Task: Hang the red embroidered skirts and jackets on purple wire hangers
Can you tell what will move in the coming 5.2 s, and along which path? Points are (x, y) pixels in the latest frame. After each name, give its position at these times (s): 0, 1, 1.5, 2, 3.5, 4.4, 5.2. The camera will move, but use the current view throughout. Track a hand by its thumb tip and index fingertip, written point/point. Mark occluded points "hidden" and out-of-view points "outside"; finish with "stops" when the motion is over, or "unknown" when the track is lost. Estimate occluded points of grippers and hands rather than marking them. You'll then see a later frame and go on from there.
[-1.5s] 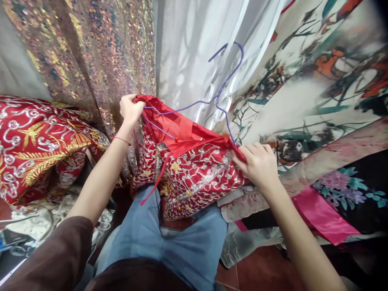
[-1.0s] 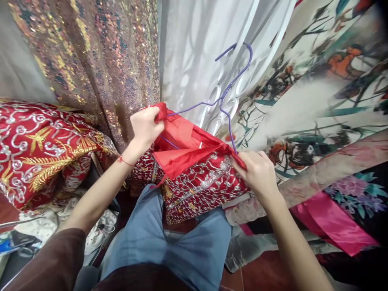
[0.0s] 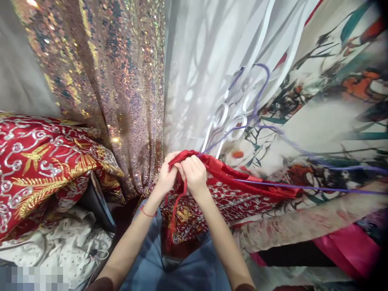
red embroidered skirt: (215, 198) (210, 209) (187, 204) (206, 210) (201, 198) (201, 193) (191, 190)
purple wire hanger: (255, 131) (249, 130) (228, 130) (225, 127) (231, 124) (237, 122) (244, 96)
left hand: (177, 162)/(185, 155) (182, 164)/(192, 158) (165, 142)/(172, 137) (162, 137)/(169, 130) (156, 124)/(162, 131) (174, 113)/(192, 123) (175, 127)/(188, 135)
right hand: (176, 164)/(179, 171) (252, 200)/(255, 188) (235, 234)/(218, 223) (297, 232)/(283, 228) (218, 178)/(228, 173) (183, 139)/(172, 138) (177, 84)/(181, 87)

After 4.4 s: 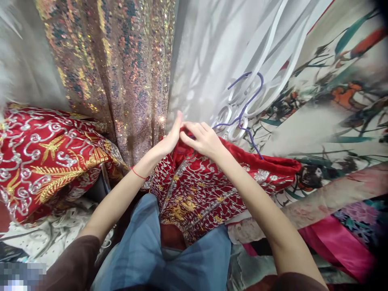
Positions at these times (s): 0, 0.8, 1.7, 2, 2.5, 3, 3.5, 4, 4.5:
red embroidered skirt: (203, 186) (194, 183) (201, 188) (205, 187) (206, 184) (218, 178) (212, 179) (212, 179) (208, 180)
purple wire hanger: (239, 123) (244, 99) (235, 122) (240, 121) (241, 123) (242, 120) (242, 124) (238, 124) (238, 124)
left hand: (182, 112)/(197, 121) (182, 125)/(192, 132) (173, 144)/(183, 137) (183, 126)/(181, 127) (202, 143)/(203, 136) (205, 141)/(204, 138) (206, 146)/(204, 141) (183, 153)/(175, 134) (171, 187)/(169, 187)
right hand: (188, 136)/(177, 135) (184, 84)/(188, 87) (205, 142)/(203, 141) (209, 144)/(204, 140) (209, 141)/(206, 136) (200, 180)/(195, 179) (176, 177)/(175, 181) (175, 184)/(175, 189) (174, 181)/(172, 190)

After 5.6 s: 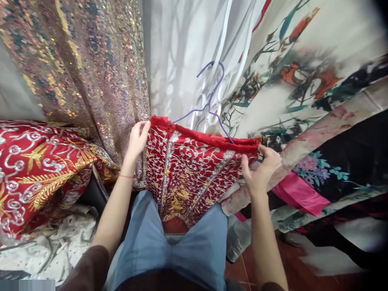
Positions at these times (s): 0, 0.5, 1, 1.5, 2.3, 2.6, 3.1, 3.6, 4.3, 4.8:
red embroidered skirt: (191, 168) (194, 169) (199, 178) (196, 176) (196, 175) (188, 180) (187, 180) (184, 178) (194, 187) (194, 178)
left hand: (148, 124)/(149, 124) (159, 118)/(160, 125) (157, 122)/(156, 134) (156, 127)/(158, 133) (167, 153)/(167, 151) (165, 151)/(164, 153) (160, 122)/(155, 123) (170, 119)/(164, 119) (171, 164)/(165, 159) (174, 191)/(175, 186)
right hand: (241, 155)/(252, 147) (250, 136)/(248, 137) (172, 147)/(171, 155) (172, 151)/(174, 147) (165, 146)/(161, 151) (168, 133)/(163, 139) (247, 150)/(247, 142) (242, 142)/(239, 136) (225, 158)/(230, 143) (174, 188)/(173, 184)

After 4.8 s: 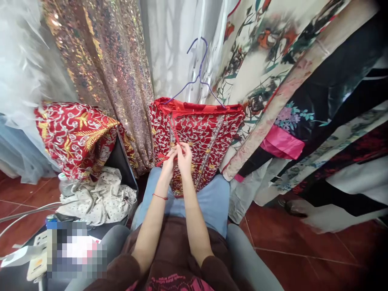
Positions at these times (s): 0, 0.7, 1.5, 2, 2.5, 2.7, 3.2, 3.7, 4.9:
red embroidered skirt: (194, 137) (193, 137) (192, 136) (191, 133) (191, 138) (193, 137) (193, 138) (194, 135) (196, 129)
left hand: (179, 149)/(179, 148) (170, 146)/(176, 146) (173, 148)/(169, 148) (171, 148)/(169, 148) (168, 147)/(166, 148) (168, 148)/(167, 148) (171, 124)/(168, 124) (168, 115)/(168, 113) (170, 110)/(171, 112)
right hand: (178, 144)/(177, 143) (175, 149)/(172, 154) (171, 155)/(169, 157) (173, 140)/(174, 146) (170, 125)/(169, 142) (167, 128)/(169, 145) (171, 119)/(176, 114) (166, 126)/(168, 116) (172, 112)/(171, 114)

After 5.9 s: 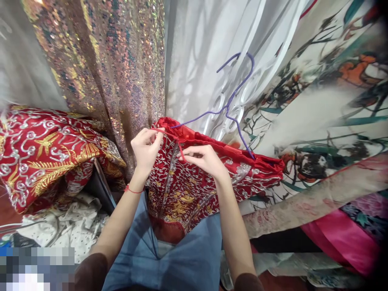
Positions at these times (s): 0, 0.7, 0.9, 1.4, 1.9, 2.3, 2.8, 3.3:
red embroidered skirt: (203, 182) (201, 179) (200, 179) (199, 179) (198, 173) (198, 176) (205, 167) (199, 173)
left hand: (161, 132)/(162, 138) (179, 151)/(177, 152) (170, 140)/(170, 140) (155, 126)/(153, 128) (159, 125)/(157, 121) (165, 125)/(166, 124) (162, 109)/(162, 112) (160, 122)/(155, 133)
right hand: (182, 154)/(178, 155) (179, 147)/(173, 145) (186, 145)/(180, 143) (199, 147)/(196, 148) (221, 154)/(218, 153) (261, 164)/(261, 160) (278, 139)/(273, 142) (265, 150)/(264, 158)

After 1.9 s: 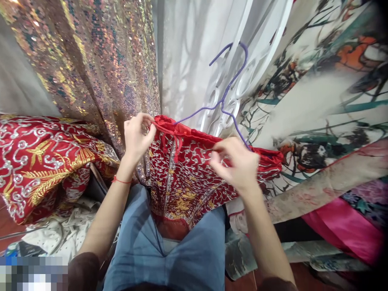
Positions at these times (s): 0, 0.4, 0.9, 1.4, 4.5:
red embroidered skirt: (197, 171) (198, 173) (204, 165) (198, 171) (192, 180)
red and gold embroidered jacket: (48, 163) (48, 163) (48, 163) (48, 163) (131, 120)
left hand: (154, 125)/(152, 121) (160, 124)/(162, 123) (156, 108)/(156, 111) (155, 122)/(151, 133) (131, 90)/(128, 82)
right hand: (219, 151)/(216, 150) (261, 157)/(260, 153) (276, 132)/(271, 134) (263, 143)/(263, 151) (144, 122)/(156, 124)

